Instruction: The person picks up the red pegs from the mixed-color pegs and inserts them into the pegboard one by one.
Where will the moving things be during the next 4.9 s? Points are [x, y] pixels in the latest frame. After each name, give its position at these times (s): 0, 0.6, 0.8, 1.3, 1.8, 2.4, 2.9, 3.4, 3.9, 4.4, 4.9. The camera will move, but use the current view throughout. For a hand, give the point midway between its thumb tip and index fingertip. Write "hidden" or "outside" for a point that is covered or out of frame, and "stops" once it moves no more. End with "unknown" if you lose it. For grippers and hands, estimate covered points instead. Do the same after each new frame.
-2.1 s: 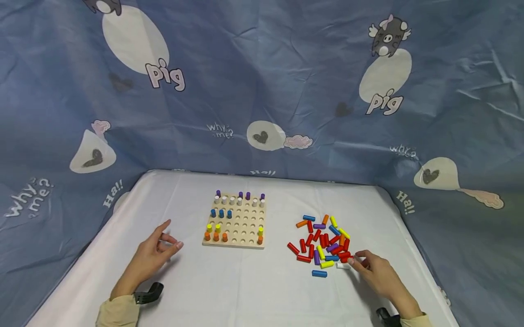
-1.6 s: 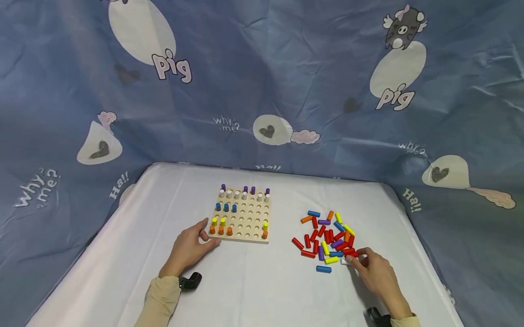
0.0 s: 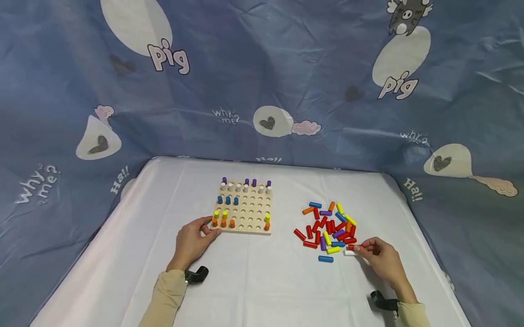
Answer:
red peg: [353, 247] [350, 229] [334, 222] [296, 204] [265, 199] [235, 202] [223, 205] [219, 207] stops
right hand: [353, 247] [347, 228] [334, 220] [294, 201] [263, 196] [233, 198] [219, 200] [216, 203] [215, 205] [212, 206] [211, 206]

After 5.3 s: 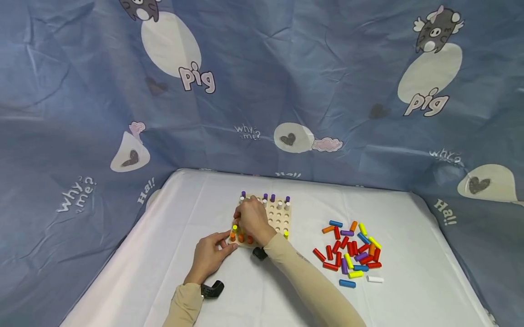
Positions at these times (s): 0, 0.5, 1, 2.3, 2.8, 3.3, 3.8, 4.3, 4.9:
red peg: [318, 254] [318, 254] hidden [315, 253] [312, 244] [311, 242] [301, 231] [284, 222] [259, 219]
right hand: [230, 219] [227, 219] [265, 211] [308, 253] [305, 246] [303, 236] [297, 228] [283, 219] [256, 217]

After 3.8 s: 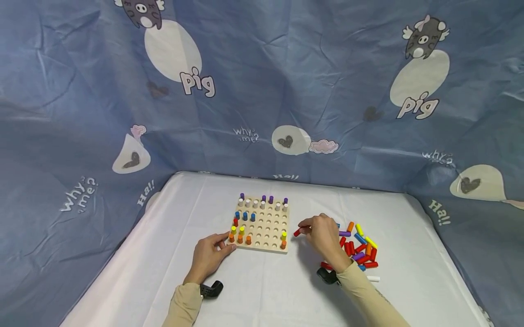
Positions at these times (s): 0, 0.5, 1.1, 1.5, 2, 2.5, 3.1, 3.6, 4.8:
red peg: [299, 232] [282, 222] [257, 219] [248, 223] [245, 222] stops
right hand: [295, 228] [281, 220] [255, 217] [245, 220] [242, 218] [242, 220] [235, 219] [235, 219] [298, 223]

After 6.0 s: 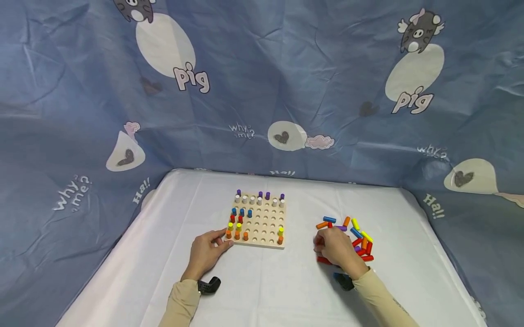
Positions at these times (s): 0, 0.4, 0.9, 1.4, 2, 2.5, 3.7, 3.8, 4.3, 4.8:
red peg: [320, 243] [314, 236] [307, 225] [286, 209] [268, 212] [254, 218] [249, 221] stops
right hand: [310, 248] [306, 237] [301, 221] [282, 211] [264, 211] [252, 215] [241, 220] [241, 220] [240, 219] [253, 212]

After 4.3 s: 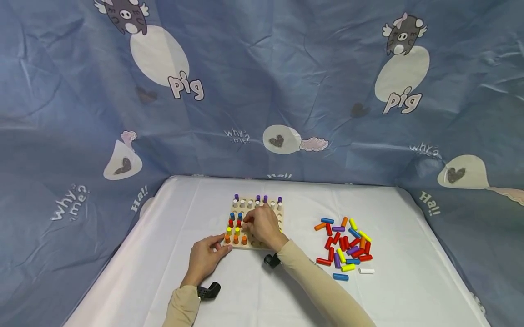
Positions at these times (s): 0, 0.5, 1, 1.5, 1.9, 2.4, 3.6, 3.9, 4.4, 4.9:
red peg: [328, 230] [328, 230] [328, 230] [328, 230] [330, 224] [332, 219] [292, 214] [270, 218] [258, 227] [256, 226]
right hand: [238, 223] [250, 215] [310, 216] [321, 226] [319, 226] [320, 223] [288, 212] [268, 216] [253, 224] [251, 222]

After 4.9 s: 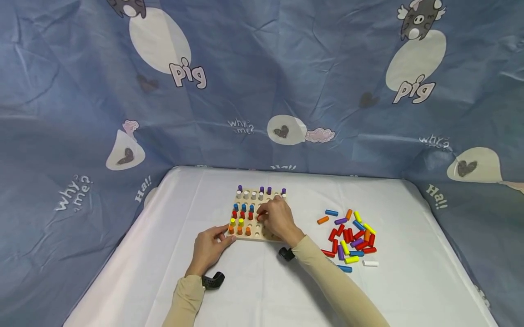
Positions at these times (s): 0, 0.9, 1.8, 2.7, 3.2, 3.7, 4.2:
red peg: [350, 234] [350, 234] [350, 234] [346, 231] [341, 221] [320, 216] [294, 211]
right hand: [254, 215] [252, 214] [345, 227] [337, 235] [332, 223] [312, 215] [291, 210]

